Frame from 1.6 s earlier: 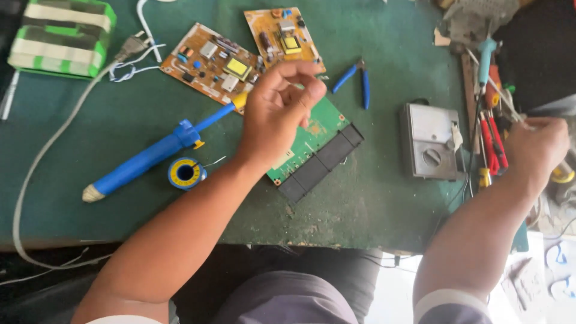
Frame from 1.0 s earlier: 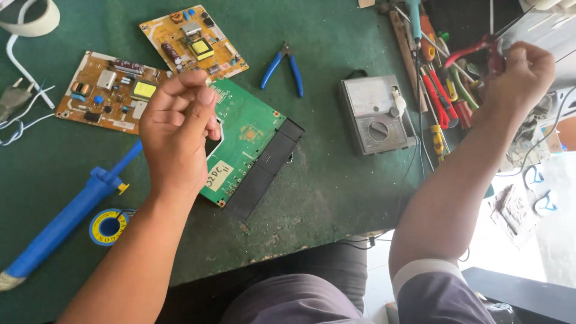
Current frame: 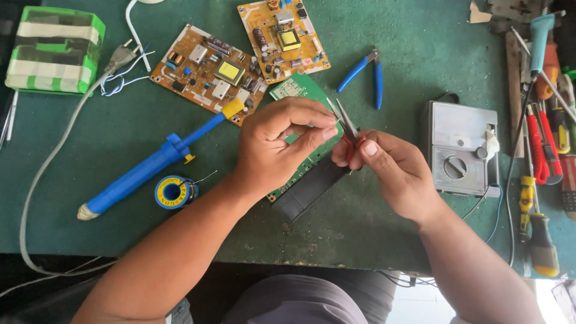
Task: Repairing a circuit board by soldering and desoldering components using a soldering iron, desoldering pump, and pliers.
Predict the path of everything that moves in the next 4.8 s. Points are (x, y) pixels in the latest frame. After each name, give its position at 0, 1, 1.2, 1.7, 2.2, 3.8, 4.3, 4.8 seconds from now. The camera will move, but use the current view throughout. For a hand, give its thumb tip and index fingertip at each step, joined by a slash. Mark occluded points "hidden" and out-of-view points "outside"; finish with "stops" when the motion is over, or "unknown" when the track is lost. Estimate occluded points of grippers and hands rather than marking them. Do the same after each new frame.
red-handled needle-nose pliers: (353, 137) (362, 138) (382, 124) (370, 133) (370, 139) (395, 114) (393, 128) (391, 139)
small electronic component with wire leads: (337, 123) (339, 123) (337, 122) (336, 129) (325, 126) (322, 110) hidden hidden
left hand: (331, 132)/(329, 127) (334, 130)/(335, 129) (328, 130)/(329, 120) (334, 137)/(332, 126) (336, 139)/(322, 121) (319, 115)/(300, 103) unknown
right hand: (367, 145)/(354, 170) (362, 143)/(361, 168) (372, 139)/(379, 147) (357, 149)/(377, 142) (357, 149)/(382, 150) (376, 129)/(392, 129) (394, 159)/(383, 150) (360, 136)/(373, 136)

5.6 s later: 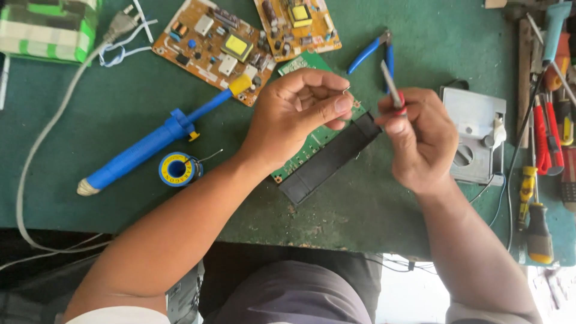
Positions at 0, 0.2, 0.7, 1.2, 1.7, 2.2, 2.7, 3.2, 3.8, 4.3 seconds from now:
red-handled needle-nose pliers: (397, 101) (391, 111) (386, 115) (387, 115) (386, 116) (384, 116) (393, 111) (393, 120) (392, 138) (389, 141)
small electronic component with wire leads: (347, 92) (341, 89) (358, 107) (335, 83) (352, 104) (346, 96) (347, 96) (363, 112) (350, 131) (345, 129)
left hand: (346, 107)/(347, 89) (342, 103)/(343, 84) (349, 116)/(351, 105) (336, 93)/(333, 81) (345, 114)/(343, 105) (339, 101)/(337, 91) (341, 106)/(343, 93) (354, 117)/(354, 108) (356, 131)/(347, 119) (353, 135)/(348, 119)
right hand: (398, 120)/(380, 121) (385, 126)/(384, 129) (380, 129)/(384, 133) (378, 129)/(388, 134) (377, 130)/(391, 134) (375, 130)/(388, 136) (386, 124)/(395, 133) (380, 134)/(395, 136) (383, 146)/(405, 143) (381, 149)/(405, 151)

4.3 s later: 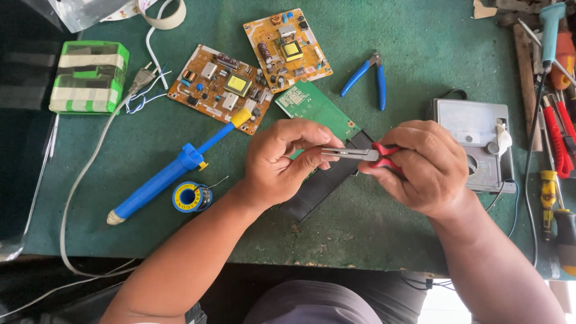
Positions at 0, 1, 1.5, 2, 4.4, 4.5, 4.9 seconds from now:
red-handled needle-nose pliers: (373, 156) (381, 116) (378, 126) (431, 78) (354, 116) stops
small electronic component with wire leads: (325, 148) (348, 139) (349, 144) (309, 101) hidden hidden (309, 100)
red utility knife: (564, 135) (564, 135) (564, 135) (564, 135) hidden (411, 114) (369, 105)
left hand: (333, 153)/(326, 139) (337, 139)/(329, 124) (343, 146)/(347, 135) (305, 108)/(302, 105) (360, 241)/(383, 241) (360, 246)/(368, 220) (304, 110)/(306, 96)
right hand: (364, 163)/(391, 164) (361, 139)/(368, 131) (356, 145)/(364, 141) (408, 96)/(413, 98) unknown

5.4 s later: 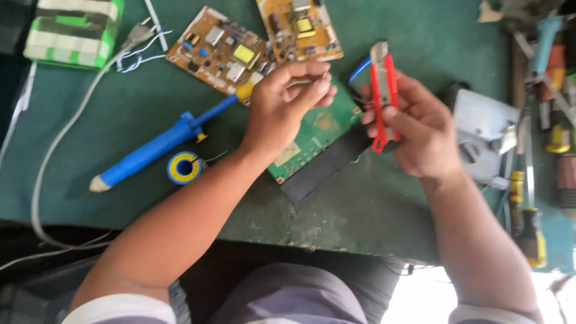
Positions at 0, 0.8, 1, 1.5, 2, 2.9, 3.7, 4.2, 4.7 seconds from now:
small electronic component with wire leads: (328, 76) (335, 84) (338, 87) (342, 94) (346, 101) (345, 97) (341, 95) (340, 92) (344, 97)
red utility knife: (384, 97) (393, 111) (389, 111) (392, 104) (387, 110) (380, 115) (374, 110) (389, 102) (375, 112)
left hand: (324, 86)/(327, 70) (332, 93)/(330, 72) (334, 97)/(331, 78) (333, 94)/(328, 76) (342, 107)/(337, 87) (339, 104)/(330, 84) (337, 101)/(325, 88) (336, 98)/(322, 87) (341, 104)/(327, 93)
right hand: (386, 112)/(381, 76) (395, 105)/(390, 95) (392, 110)/(384, 95) (383, 112)/(389, 99) (373, 115)/(378, 88) (365, 124)/(369, 98) (359, 117)/(364, 94) (376, 106)/(383, 82) (363, 119)/(369, 95)

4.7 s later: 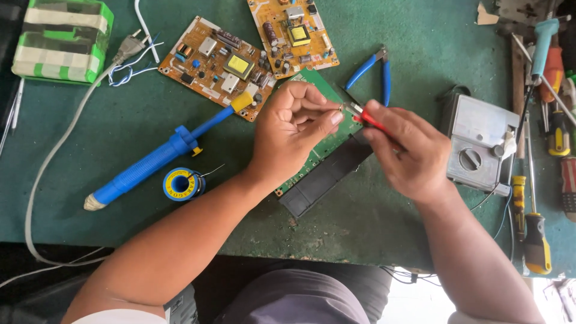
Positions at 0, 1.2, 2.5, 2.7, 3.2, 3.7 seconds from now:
red utility knife: (374, 122) (386, 123) (394, 120) (388, 124) (397, 119) (385, 126)
right hand: (362, 130)/(367, 106) (375, 131)/(377, 109) (384, 124)/(386, 99) (377, 128)/(378, 103) (386, 125)/(390, 99) (374, 131)/(374, 108)

